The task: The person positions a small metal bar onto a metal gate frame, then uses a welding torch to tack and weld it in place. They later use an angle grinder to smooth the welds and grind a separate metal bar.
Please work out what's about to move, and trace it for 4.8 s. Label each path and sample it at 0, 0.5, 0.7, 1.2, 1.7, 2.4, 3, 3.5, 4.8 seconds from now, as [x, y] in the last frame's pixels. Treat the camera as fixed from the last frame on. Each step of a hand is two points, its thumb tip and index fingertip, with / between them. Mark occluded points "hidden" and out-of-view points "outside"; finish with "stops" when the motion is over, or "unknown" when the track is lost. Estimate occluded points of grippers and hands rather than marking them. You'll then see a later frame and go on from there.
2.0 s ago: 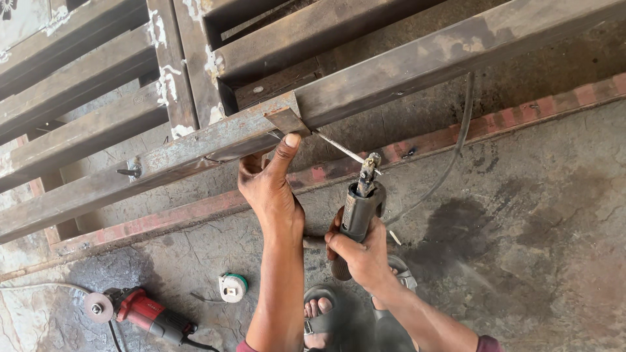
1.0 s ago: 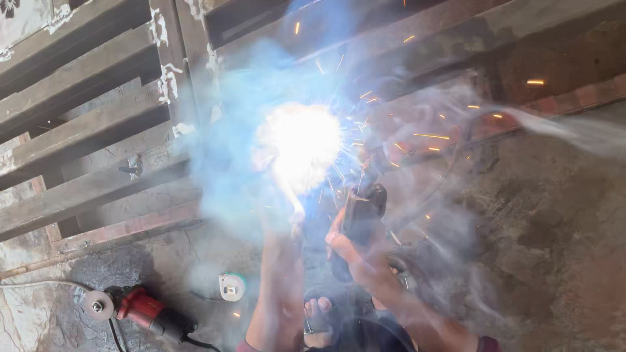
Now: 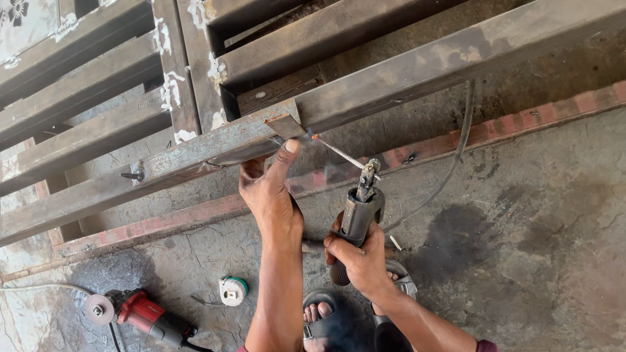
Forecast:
welding electrode holder: [358, 219] [358, 222] [360, 222] [403, 228] [436, 241] [520, 239] [511, 247] [498, 258] [386, 209]
flat metal latch bar: [215, 145] [215, 143] [216, 143] [219, 138] [220, 137] [221, 134] [222, 133] [214, 140] [216, 134]
left hand: [293, 148]/[265, 132] [287, 154]/[263, 141] [288, 155]/[268, 142] [295, 136]/[265, 124] [294, 140]/[277, 131] [282, 137]/[280, 135] [202, 127]/[268, 128] [216, 110]/[281, 126] [208, 114]/[268, 123]
right hand: [331, 240]/[337, 230] [330, 241]/[335, 235] [331, 243]/[336, 238] [377, 234]/[384, 223] [408, 251]/[414, 238] [488, 240]/[495, 236] [476, 250]/[487, 245] [462, 262]/[472, 254] [351, 229]/[359, 215]

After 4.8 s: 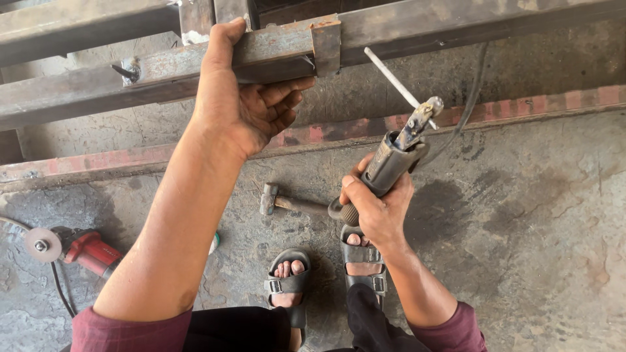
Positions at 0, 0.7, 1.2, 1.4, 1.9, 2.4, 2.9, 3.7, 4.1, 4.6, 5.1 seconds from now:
welding electrode holder: [389, 166] [374, 158] [373, 155] [375, 150] [423, 175] [428, 153] [425, 141] [430, 126] [438, 126] [448, 152] [414, 144]
flat metal latch bar: [235, 53] [233, 57] [235, 54] [235, 51] [258, 41] [302, 23] [286, 24] [287, 21] [299, 19] [295, 21] [292, 21]
left hand: [233, 24]/[290, 55] [235, 25]/[292, 57] [244, 19]/[289, 40] [243, 18]/[298, 35] [252, 7]/[298, 24] [255, 35]/[305, 55] [263, 41]/[306, 69] [272, 32]/[299, 71] [278, 26]/[309, 59] [275, 31]/[306, 78] [264, 36]/[291, 74]
right hand: [352, 181]/[362, 169] [339, 174]/[347, 164] [338, 169]/[343, 171] [339, 168]/[346, 162] [396, 188]/[406, 177] [394, 165]/[440, 136] [393, 153]/[438, 132] [400, 143]/[438, 113] [406, 141]/[446, 122] [414, 167]/[449, 167] [390, 159]/[430, 139]

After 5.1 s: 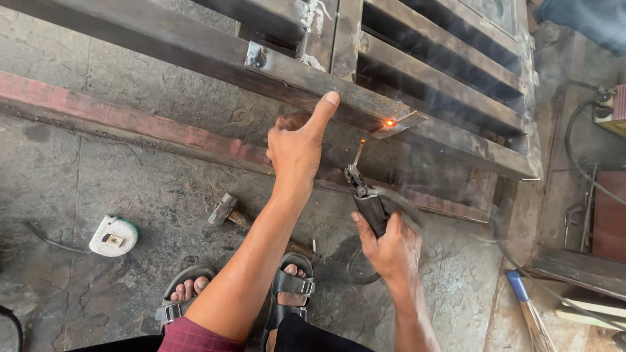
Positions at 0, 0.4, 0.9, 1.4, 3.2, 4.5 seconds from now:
welding electrode holder: [373, 210] [372, 205] [373, 195] [367, 185] hidden hidden
red angle grinder: hidden hidden hidden hidden outside [519, 266]
flat metal latch bar: [331, 89] [325, 88] [314, 72] [309, 67] [323, 73] [323, 73]
left hand: [335, 99]/[319, 126] [331, 98]/[317, 137] [325, 86]/[318, 113] [323, 82]/[301, 105] outside [454, 309]/[458, 263]
right hand: [355, 216]/[382, 211] [355, 209]/[380, 193] [356, 196]/[380, 187] [351, 187]/[375, 170] unknown

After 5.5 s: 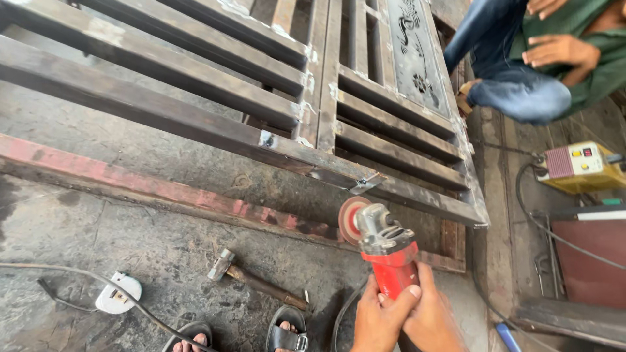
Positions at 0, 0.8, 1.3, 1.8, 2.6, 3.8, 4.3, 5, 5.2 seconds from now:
red angle grinder: [393, 269] [365, 237] [372, 234] [376, 233] [380, 235] [384, 236] [388, 239] stops
left hand: [412, 291]/[397, 272] [381, 256]/[375, 254] [389, 249]/[380, 252] [392, 249]/[383, 253] [398, 250]/[389, 255] [404, 252]/[395, 256] [408, 253]/[396, 257] stops
right hand: [381, 296]/[411, 254] [354, 266]/[390, 221] [361, 262]/[396, 216] [366, 262]/[398, 215] [371, 262]/[402, 217] [377, 263]/[408, 220] [384, 265]/[413, 219] stops

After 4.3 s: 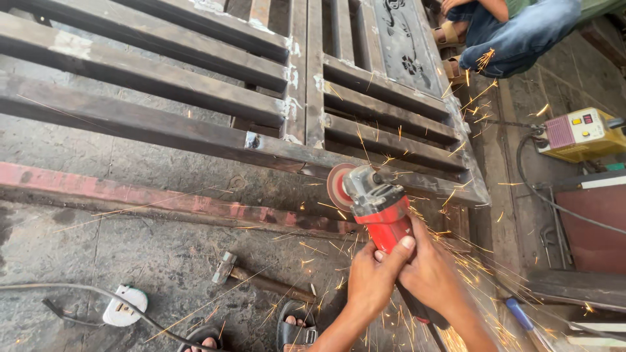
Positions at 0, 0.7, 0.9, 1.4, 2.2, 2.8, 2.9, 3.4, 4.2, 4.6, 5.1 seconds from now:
red angle grinder: [387, 228] [389, 228] [390, 228] [410, 229] [404, 228] [417, 227] [433, 227] [459, 252] [485, 279] [471, 289] [448, 320]
flat metal latch bar: [306, 155] [306, 155] [306, 155] [306, 155] [306, 155] [306, 155] [306, 155] [306, 155] [305, 176] [295, 202] [292, 195]
left hand: [408, 241]/[397, 245] [411, 243]/[398, 246] [410, 241]/[398, 245] [427, 248]/[414, 248] [424, 246]/[414, 249] [433, 251]/[419, 245] [457, 305]/[426, 249] [445, 320]/[426, 277] [312, 176]/[304, 172] [284, 210]/[302, 189] [307, 209]/[301, 211]
right hand: [385, 254]/[411, 205] [384, 256]/[410, 208] [384, 254]/[411, 208] [403, 256]/[425, 218] [396, 256]/[429, 212] [411, 256]/[431, 220] [429, 249]/[447, 224] [455, 255]/[446, 250] [482, 284]/[475, 268] [467, 292]/[465, 265] [437, 329]/[440, 309]

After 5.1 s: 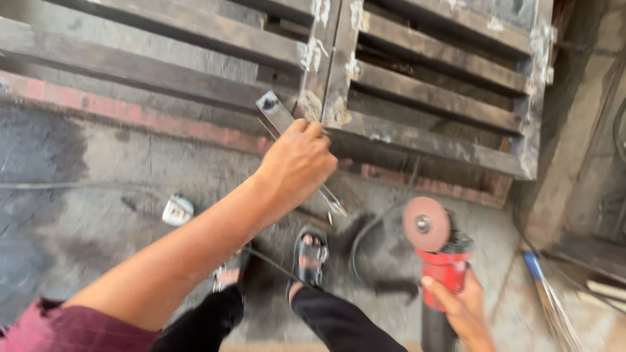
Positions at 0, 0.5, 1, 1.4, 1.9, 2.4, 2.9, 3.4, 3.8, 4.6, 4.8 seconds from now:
red angle grinder: [443, 276] [432, 296] [420, 289] [422, 281] [423, 279] [424, 277] [422, 278] [420, 273] [419, 276] [414, 278] [415, 283]
left hand: [319, 167]/[315, 168] [314, 154]/[300, 163] [314, 153]/[306, 165] [314, 153]/[307, 169] [315, 154]/[309, 169] [314, 154]/[311, 173] [315, 153]/[311, 172] [316, 148]/[312, 165] stops
right hand: [429, 281]/[440, 264] [411, 303]/[427, 280] [399, 298]/[419, 276] [401, 292]/[419, 270] [402, 292]/[421, 271] [403, 288]/[420, 266] [400, 286]/[419, 264] [398, 279]/[416, 259] [395, 285]/[415, 263] [392, 285]/[415, 267] [393, 289]/[415, 269]

